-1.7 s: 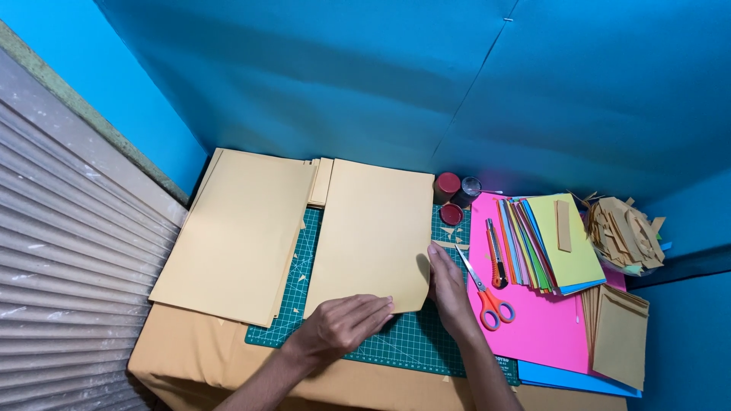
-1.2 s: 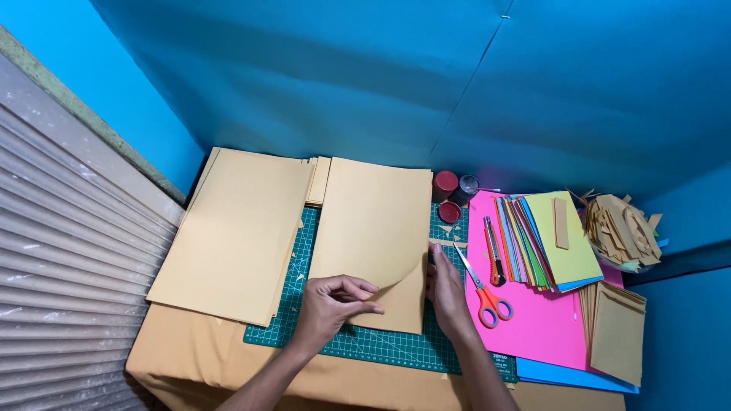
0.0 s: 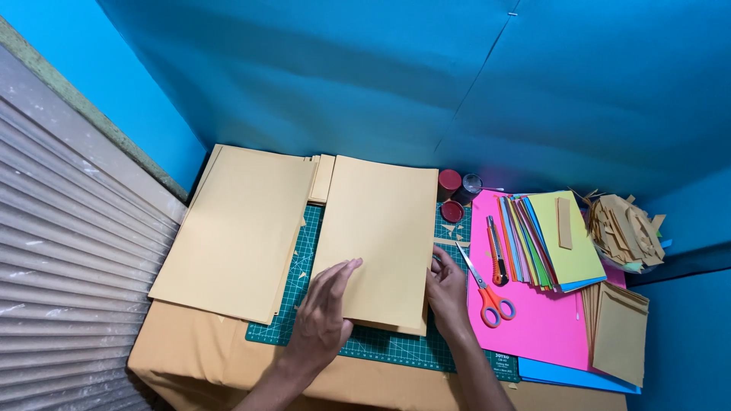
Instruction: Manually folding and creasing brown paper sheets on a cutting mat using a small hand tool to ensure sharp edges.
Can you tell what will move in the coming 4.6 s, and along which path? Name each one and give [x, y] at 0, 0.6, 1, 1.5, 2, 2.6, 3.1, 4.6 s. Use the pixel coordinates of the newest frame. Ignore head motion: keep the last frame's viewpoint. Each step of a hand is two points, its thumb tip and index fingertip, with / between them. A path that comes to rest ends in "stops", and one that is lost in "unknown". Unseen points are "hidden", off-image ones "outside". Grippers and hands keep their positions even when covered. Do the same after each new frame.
pair of brown paper sheets: [377, 242] [289, 202] [256, 203] [346, 261] [289, 247] [252, 207] [305, 225] [375, 251]
single brown paper sheet: hidden [377, 250] [385, 255] [407, 269] [384, 255] [357, 253] [242, 251] [244, 232]
left hand: [330, 309]/[354, 265] [274, 254]/[263, 295] [228, 256]/[216, 314] [299, 255]/[277, 227] [250, 238]/[240, 231] [191, 222]/[183, 206] [262, 222]/[259, 206] [342, 260]/[329, 245]
right hand: [414, 263]/[420, 243] [417, 265]/[431, 252] [429, 269]/[436, 260] [426, 273]/[437, 257] [421, 274]/[434, 257] [392, 266]/[400, 251] [353, 257]/[362, 238] [405, 247]/[408, 246]

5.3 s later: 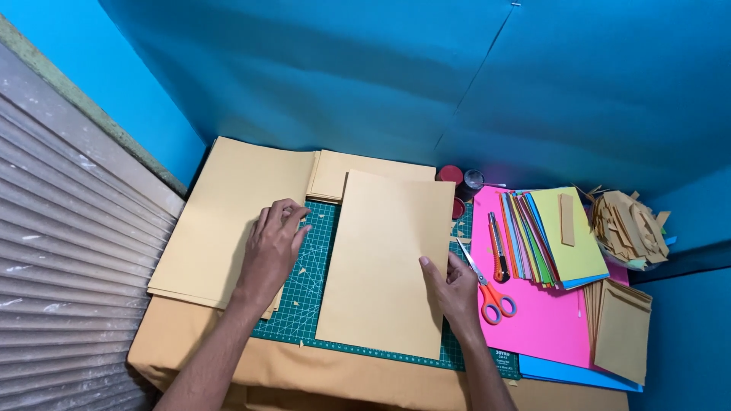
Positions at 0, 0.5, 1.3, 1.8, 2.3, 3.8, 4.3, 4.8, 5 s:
pair of brown paper sheets: [388, 263] [390, 262] [393, 260] [390, 279] [384, 300] [373, 295] stops
left hand: [308, 228]/[307, 215] [345, 233]/[339, 221] [340, 236]/[338, 226] [340, 251]/[337, 245] [337, 266]/[336, 260] [328, 261]/[320, 243] [343, 239]/[327, 210] [347, 244]/[330, 218] [340, 239]/[329, 222]
right hand: [425, 260]/[429, 251] [427, 261]/[429, 254] [434, 260]/[438, 251] [435, 283]/[449, 265] [443, 284]/[454, 261] [434, 243]/[443, 230] [427, 241]/[439, 228] stops

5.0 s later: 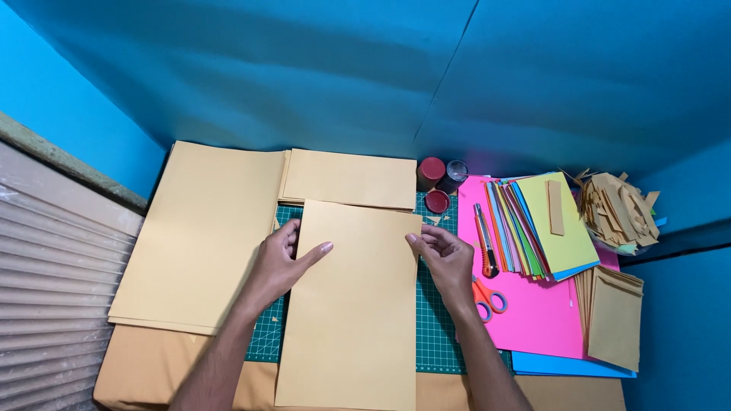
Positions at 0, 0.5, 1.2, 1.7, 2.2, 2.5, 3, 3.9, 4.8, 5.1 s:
left hand: [314, 248]/[302, 229] [310, 231]/[304, 211] [314, 258]/[295, 226] [314, 255]/[291, 225] [320, 256]/[292, 224] [322, 255]/[293, 222] [322, 260]/[293, 224] stops
right hand: [410, 238]/[419, 226] [413, 240]/[417, 225] [401, 251]/[414, 226] [404, 252]/[413, 230] [406, 252]/[413, 232] [405, 249]/[412, 234] [409, 240]/[408, 238] stops

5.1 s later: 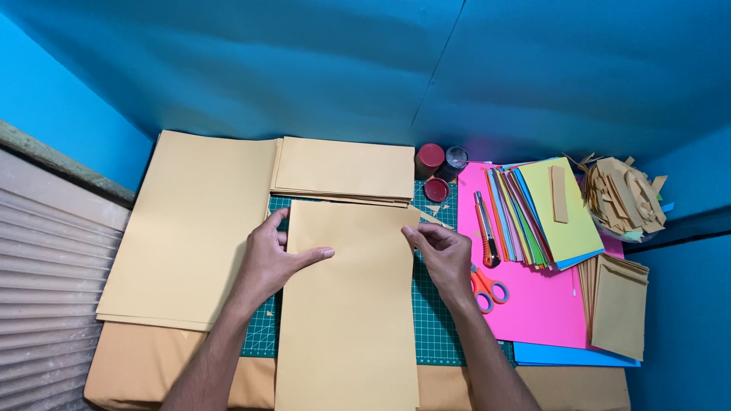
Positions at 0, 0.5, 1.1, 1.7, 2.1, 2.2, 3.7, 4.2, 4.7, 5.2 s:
left hand: [315, 255]/[288, 216] [319, 255]/[294, 222] [328, 257]/[304, 224] [323, 255]/[297, 221] [318, 253]/[297, 227] [320, 248]/[306, 232] [299, 212]/[301, 214] [271, 200]/[276, 196] [294, 210]/[296, 206] [307, 224]/[305, 230]

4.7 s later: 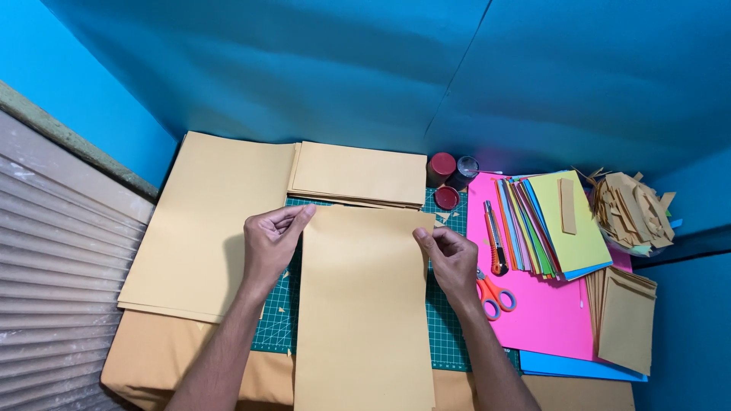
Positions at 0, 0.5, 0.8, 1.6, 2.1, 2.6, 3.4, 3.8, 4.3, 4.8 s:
pair of brown paper sheets: [365, 306] [368, 299] [367, 299] [374, 293] [372, 295] [364, 276] [357, 253] [357, 254] [360, 248] [362, 245]
left hand: [311, 210]/[312, 207] [322, 224]/[319, 230] [316, 221]/[318, 226] [328, 235]/[326, 239] [329, 244]/[320, 251] [317, 229]/[309, 235] [317, 232]/[310, 227] [330, 235]/[312, 215] [306, 217]/[303, 219] [306, 215]/[300, 217]
right hand: [419, 225]/[415, 240] [426, 223]/[420, 239] [427, 224]/[422, 240] [434, 222]/[429, 238] [438, 222]/[429, 236] [416, 236]/[409, 244] [415, 245]/[415, 239] [408, 251]/[413, 240] [411, 244]/[415, 237] [412, 241]/[414, 238]

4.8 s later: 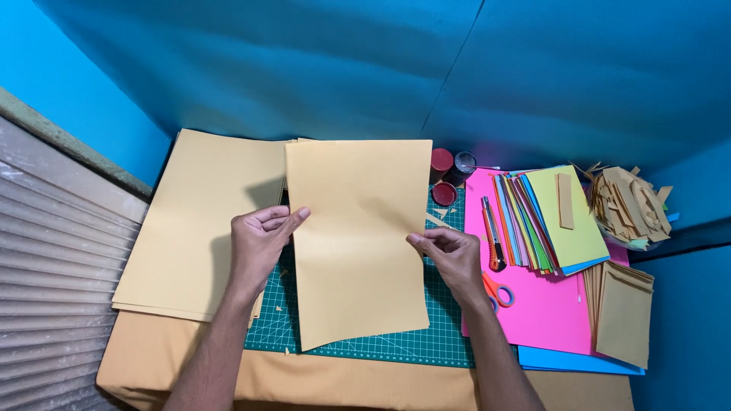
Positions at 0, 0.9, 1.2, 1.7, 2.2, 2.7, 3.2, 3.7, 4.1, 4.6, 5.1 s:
pair of brown paper sheets: [360, 242] [353, 215] [353, 214] [362, 212] [373, 202] [385, 192] [379, 195] [379, 195] [375, 270] [369, 306] [370, 304]
left hand: [303, 211]/[297, 214] [307, 215]/[298, 223] [305, 217]/[297, 222] [308, 212]/[304, 217] [316, 222]/[311, 222] [320, 236]/[315, 229] [331, 245]/[328, 234] [318, 239]/[311, 231] [304, 256]/[308, 254] [326, 260]/[319, 259] [327, 254]/[317, 249]
right hand: [410, 237]/[412, 234] [408, 245]/[411, 234] [407, 244]/[408, 240] [412, 239]/[413, 237] [421, 234]/[424, 233] [425, 229]/[429, 230] [423, 233]/[426, 232] [422, 236]/[426, 236] [455, 289]/[458, 301] [355, 305]/[353, 279] [332, 288]/[328, 252]

